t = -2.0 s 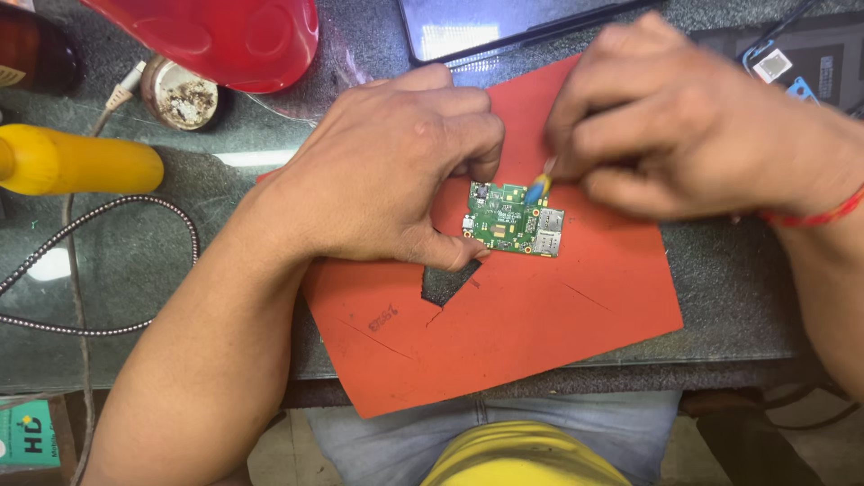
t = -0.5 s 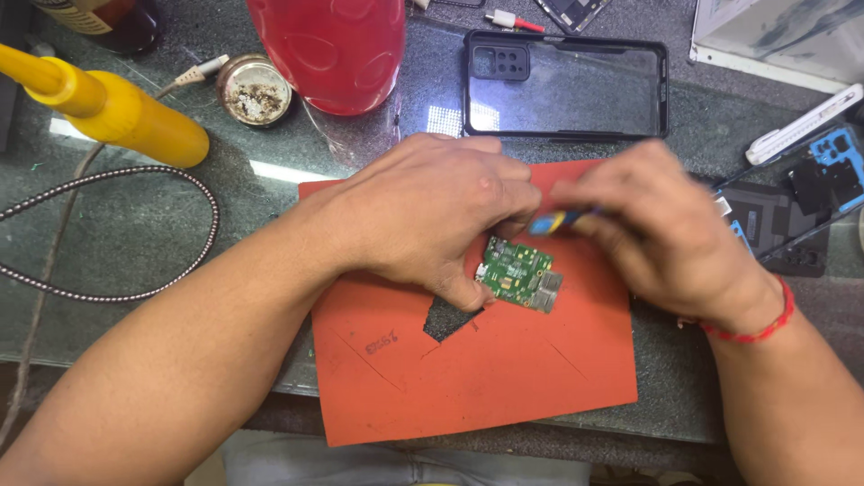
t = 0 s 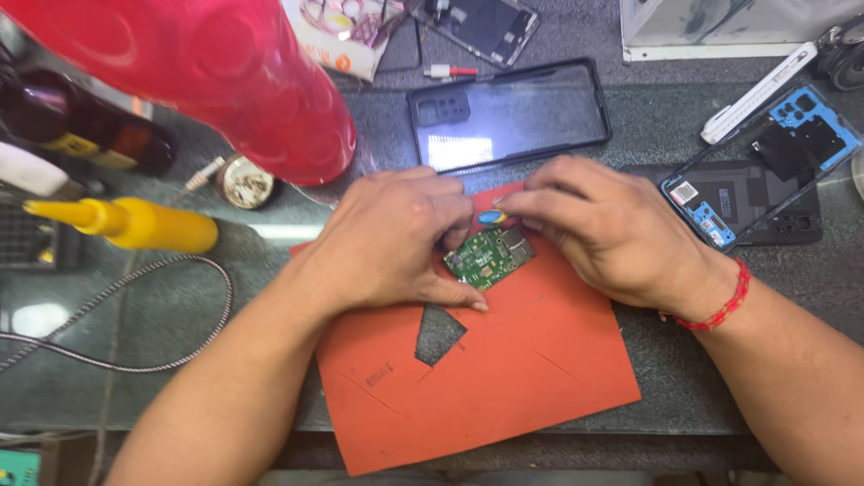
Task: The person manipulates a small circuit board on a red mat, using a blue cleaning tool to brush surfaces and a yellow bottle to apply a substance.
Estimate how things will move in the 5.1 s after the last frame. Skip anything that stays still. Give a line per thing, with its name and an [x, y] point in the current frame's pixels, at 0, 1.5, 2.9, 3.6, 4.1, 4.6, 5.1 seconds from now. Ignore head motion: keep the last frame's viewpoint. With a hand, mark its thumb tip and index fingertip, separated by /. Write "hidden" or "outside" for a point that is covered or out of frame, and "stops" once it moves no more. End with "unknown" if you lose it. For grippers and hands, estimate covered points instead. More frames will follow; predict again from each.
small green circuit board: [489, 257] [491, 254] [488, 256] [473, 279] [470, 279] [466, 281] [478, 268]
blue-tipped cleaning brush: [495, 217] [510, 241] [488, 242] [487, 271] [515, 255] [482, 292] [505, 243]
left hand: [478, 310]/[439, 243] [478, 305]/[471, 228] [473, 301]/[458, 235] [440, 305]/[465, 249] [437, 307]/[461, 249] [454, 310]/[458, 242] [468, 307]/[461, 231]
right hand: [544, 223]/[515, 207] [555, 242]/[533, 232] [542, 239]/[514, 236] [548, 261]/[499, 260] [533, 287]/[497, 294] [531, 281]/[493, 286] [545, 247]/[516, 244]

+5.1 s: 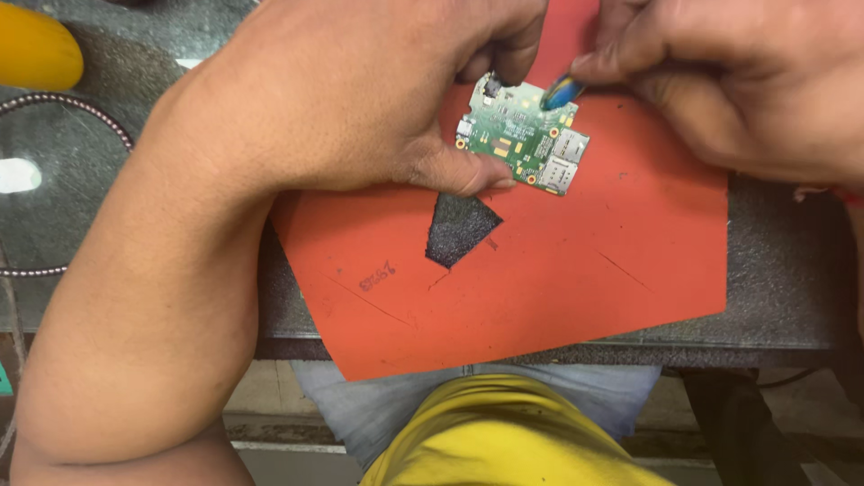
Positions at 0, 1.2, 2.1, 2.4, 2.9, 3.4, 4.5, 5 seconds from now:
small green circuit board: [522, 132] [497, 163] [511, 155] [505, 155] [504, 160] [507, 154] [508, 152] [513, 138]
blue-tipped cleaning brush: [564, 90] [538, 126] [550, 122] [542, 124] [536, 136] [542, 109] [546, 81] [554, 70]
left hand: [503, 195]/[499, 68] [475, 200]/[466, 105] [482, 195]/[480, 92] [478, 196]/[476, 93] [482, 198]/[476, 100] [479, 200]/[476, 103] [475, 203]/[488, 102] [501, 204]/[482, 80]
right hand: [629, 97]/[586, 91] [562, 122]/[574, 113] [566, 116]/[577, 107] [562, 116]/[568, 108] [577, 109]/[562, 109] [567, 92]/[552, 91] [580, 70]/[559, 44] [589, 57]/[574, 44]

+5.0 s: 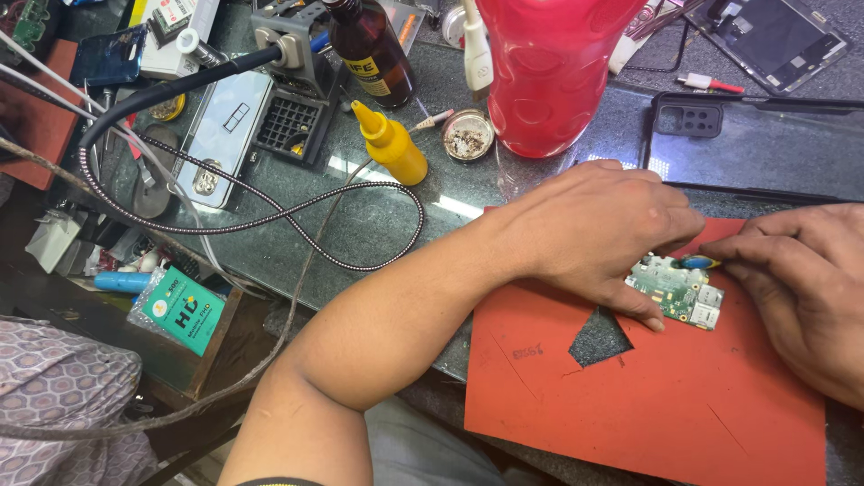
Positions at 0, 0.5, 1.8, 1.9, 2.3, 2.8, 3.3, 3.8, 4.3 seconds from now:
small green circuit board: [674, 290] [669, 295] [680, 292] [677, 290] [671, 293] [669, 293] [693, 288] stops
blue-tipped cleaning brush: [701, 262] [726, 246] [704, 267] [674, 286] [690, 262] [682, 282] [695, 273] [707, 266] [708, 269]
left hand: [652, 330]/[661, 250] [621, 339]/[658, 256] [635, 327]/[662, 255] [636, 324]/[658, 251] [628, 324]/[644, 257] [631, 323]/[647, 252] [651, 322]/[661, 248] stops
right hand: [730, 263]/[721, 251] [746, 255]/[742, 241] [735, 263]/[722, 258] [727, 298]/[709, 282] [750, 272]/[719, 263] [752, 284]/[724, 277] [742, 295]/[727, 286] [764, 277]/[736, 270] [760, 275]/[738, 262]

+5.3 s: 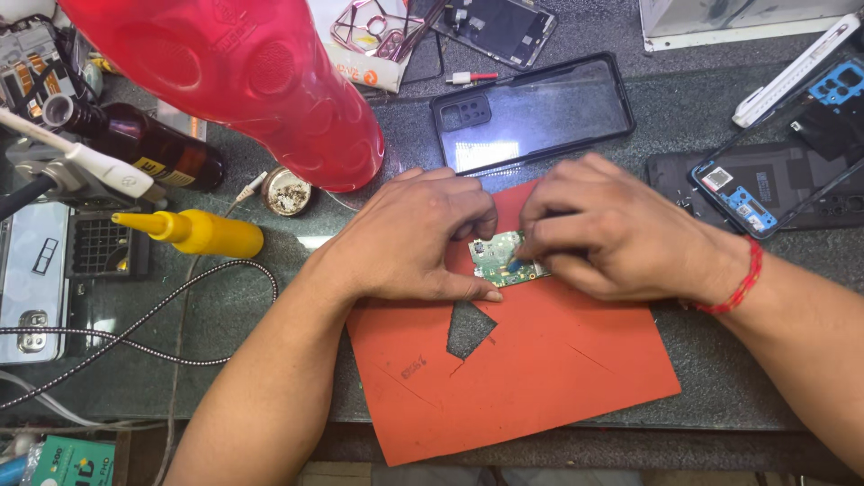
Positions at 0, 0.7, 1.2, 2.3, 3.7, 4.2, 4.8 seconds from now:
blue-tipped cleaning brush: [517, 263] [516, 243] [515, 245] [532, 262] [523, 252] [517, 249] [517, 245]
left hand: [490, 298]/[478, 233] [482, 306]/[479, 237] [479, 306]/[475, 240] [554, 388]/[535, 379] outside/[383, 466] outside [475, 229]/[476, 223]

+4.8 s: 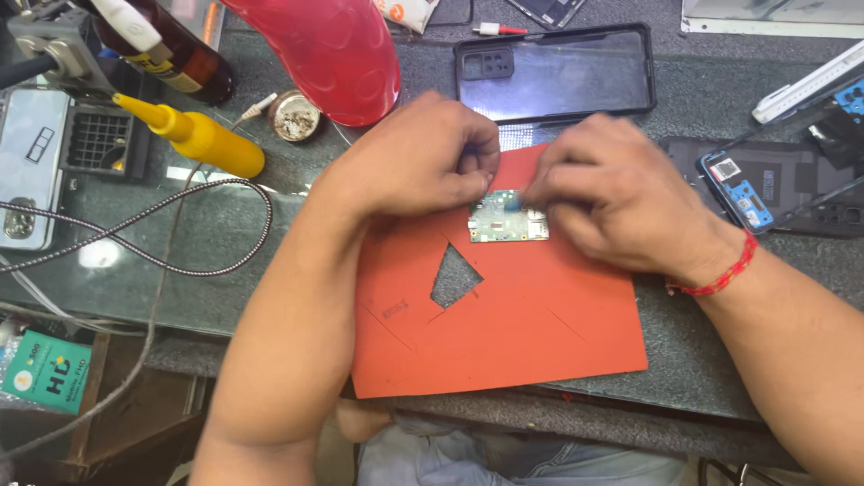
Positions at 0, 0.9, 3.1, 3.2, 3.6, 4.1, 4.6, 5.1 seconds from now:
small green circuit board: [508, 217] [495, 207] [485, 208] [485, 208] [485, 208] [510, 210] [513, 217] [507, 217]
blue-tipped cleaning brush: [514, 204] [510, 177] hidden [532, 143] [530, 169] [527, 198] [524, 203] [517, 204]
left hand: [477, 183]/[478, 178] [481, 244]/[480, 175] [486, 482]/[488, 461] [490, 463]/[491, 445] [508, 143]/[493, 142] [508, 210]/[495, 179] [486, 248]/[493, 189] [483, 249]/[488, 190]
right hand: [552, 220]/[536, 216] [546, 195]/[528, 191] unknown

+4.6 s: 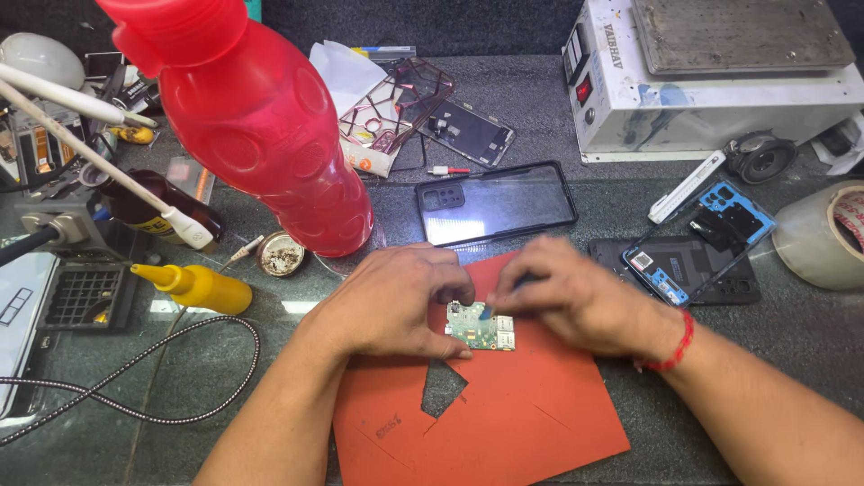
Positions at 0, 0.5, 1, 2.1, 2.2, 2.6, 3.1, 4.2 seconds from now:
small green circuit board: [479, 327] [475, 328] [474, 326] [455, 325] [456, 324] [455, 327] stops
blue-tipped cleaning brush: [486, 312] [480, 313] [482, 308] [451, 308] [445, 314] [457, 312] [446, 325] [484, 349]
left hand: [458, 358]/[458, 301] [456, 359]/[453, 303] [455, 359]/[451, 301] [439, 362]/[451, 278] [439, 361]/[450, 275] [443, 364]/[442, 290] [445, 366]/[443, 282] [440, 367]/[442, 299]
right hand: [529, 309]/[495, 309] [527, 313]/[494, 318] [527, 310]/[501, 308] [488, 304]/[462, 307] [482, 306]/[455, 306] [485, 299]/[463, 298] [471, 311]/[452, 317] [510, 321]/[495, 326]

